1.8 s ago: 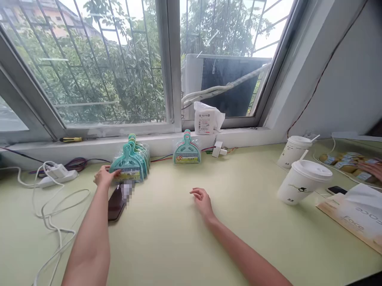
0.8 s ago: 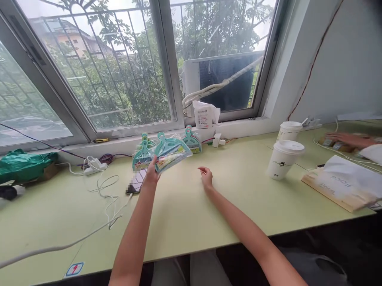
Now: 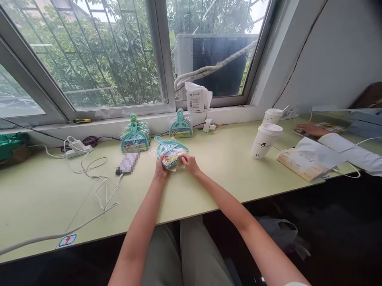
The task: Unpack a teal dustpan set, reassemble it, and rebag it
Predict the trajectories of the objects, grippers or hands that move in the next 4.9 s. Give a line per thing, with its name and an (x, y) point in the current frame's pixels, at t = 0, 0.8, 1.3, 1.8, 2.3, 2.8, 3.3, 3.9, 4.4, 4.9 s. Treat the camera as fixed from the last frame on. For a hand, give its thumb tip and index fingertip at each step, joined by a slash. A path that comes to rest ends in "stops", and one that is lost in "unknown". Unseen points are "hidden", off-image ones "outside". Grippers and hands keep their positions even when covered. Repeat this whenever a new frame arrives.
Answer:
teal dustpan: (171, 153) (180, 151) (179, 152) (189, 146) (178, 149) (159, 154) (185, 148) (177, 156) (170, 158) (180, 168)
teal hand brush with blue bristles: (169, 149) (177, 149) (176, 151) (187, 145) (176, 148) (158, 151) (189, 145) (182, 157) (199, 157) (207, 159)
colorful paper label strip: (174, 159) (185, 153) (185, 154) (193, 149) (181, 155) (220, 144) (232, 152) stops
clear plastic bag: (170, 154) (179, 151) (174, 151) (152, 156) (124, 161) stops
left hand: (165, 153)/(166, 151) (174, 158)/(169, 153) (163, 154)/(164, 154) unknown
right hand: (180, 157)/(177, 160) (188, 154)/(190, 150) (188, 154)/(189, 149) (197, 151)/(198, 146) (183, 153)/(187, 149) (214, 143)/(211, 145) unknown

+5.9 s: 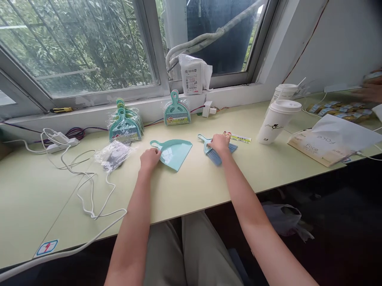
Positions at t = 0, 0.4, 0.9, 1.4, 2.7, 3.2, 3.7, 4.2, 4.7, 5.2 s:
teal dustpan: (174, 153) (194, 159) (193, 158) (191, 157) (165, 145) (168, 143) (166, 141) (172, 138) (185, 136) (174, 144)
teal hand brush with blue bristles: (215, 148) (193, 155) (191, 155) (189, 154) (163, 142) (166, 140) (164, 139) (170, 137) (182, 134) (171, 144)
colorful paper label strip: (239, 138) (239, 138) (239, 138) (239, 138) (186, 143) (173, 140) (174, 142) (178, 137) (191, 133) (182, 142)
clear plastic bag: (113, 154) (113, 154) (113, 154) (113, 154) (113, 154) (113, 154) (113, 154) (113, 154) (157, 140) (139, 146)
left hand: (159, 152)/(159, 157) (178, 154)/(180, 149) (173, 155)/(179, 155) (171, 153)/(177, 150) (159, 143)/(156, 140) (166, 140)/(160, 139) (171, 146)/(157, 138) (157, 138)/(161, 138) (166, 154)/(172, 153) (148, 156)/(153, 154)
right hand: (209, 144)/(211, 142) (185, 152)/(187, 151) (183, 152)/(185, 152) (182, 152)/(184, 151) (186, 147)/(186, 142) (173, 145)/(175, 139) (177, 141)/(184, 135) (180, 143)/(181, 140) (189, 139)/(190, 136) (186, 146)/(184, 143)

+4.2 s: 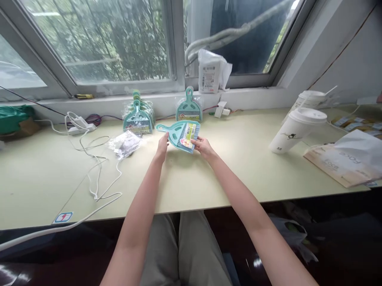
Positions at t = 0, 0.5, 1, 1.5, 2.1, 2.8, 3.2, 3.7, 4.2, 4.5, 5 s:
teal dustpan: (182, 136) (195, 135) (183, 142) (179, 141) (177, 136) (190, 126) (189, 126) (186, 127) (193, 127) (188, 129) (185, 131)
teal hand brush with blue bristles: (180, 134) (192, 133) (180, 141) (177, 139) (174, 133) (188, 124) (187, 123) (184, 124) (191, 124) (186, 126) (183, 128)
colorful paper label strip: (189, 136) (202, 134) (192, 141) (186, 140) (184, 138) (196, 134) (196, 132) (192, 134) (198, 132) (194, 135) (191, 136)
clear plastic bag: (126, 144) (167, 136) (148, 140) (153, 130) (171, 128) (189, 125) (188, 126) (186, 127) (193, 127) (188, 129) (185, 132)
left hand: (167, 134)/(172, 134) (174, 150)/(180, 150) (156, 150)/(162, 149) (160, 139)/(163, 137) (165, 134)/(167, 132) (180, 136)/(187, 135) (190, 142)/(179, 131) (178, 139)/(168, 133) unknown
right hand: (189, 142)/(190, 138) (199, 138)/(200, 136) (195, 145)/(193, 142) (186, 144)/(187, 141) (185, 141)/(188, 139) (192, 138)/(196, 136) (191, 138)/(195, 136) (187, 140)/(192, 136) (192, 139)/(197, 136) (190, 140)/(195, 138) (188, 141)/(192, 138)

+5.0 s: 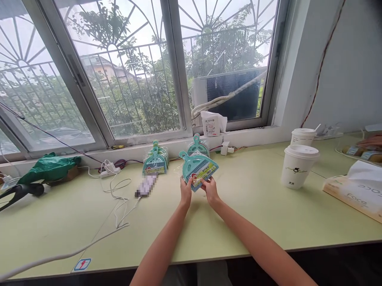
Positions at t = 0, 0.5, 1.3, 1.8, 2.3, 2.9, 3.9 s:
teal dustpan: (198, 169) (198, 171) (193, 176) (198, 178) (199, 170) (202, 168) (194, 170)
teal hand brush with blue bristles: (196, 167) (196, 168) (191, 173) (198, 175) (199, 166) (202, 165) (194, 167)
colorful paper label strip: (202, 174) (202, 175) (195, 181) (199, 185) (201, 178) (203, 176) (195, 178)
clear plastic bag: (198, 170) (198, 173) (193, 177) (198, 180) (199, 172) (202, 170) (194, 172)
left hand: (193, 176)/(188, 173) (196, 179)/(194, 178) (189, 183)/(191, 182) (190, 179)/(189, 175) (191, 180)/(182, 171) (192, 184)/(194, 180) (183, 180)/(182, 176)
right hand: (200, 178)/(204, 175) (200, 178)/(202, 176) (206, 176)/(206, 177) (208, 180)/(208, 173) (208, 175)/(211, 169) (211, 174)/(214, 168) (207, 180)/(207, 168)

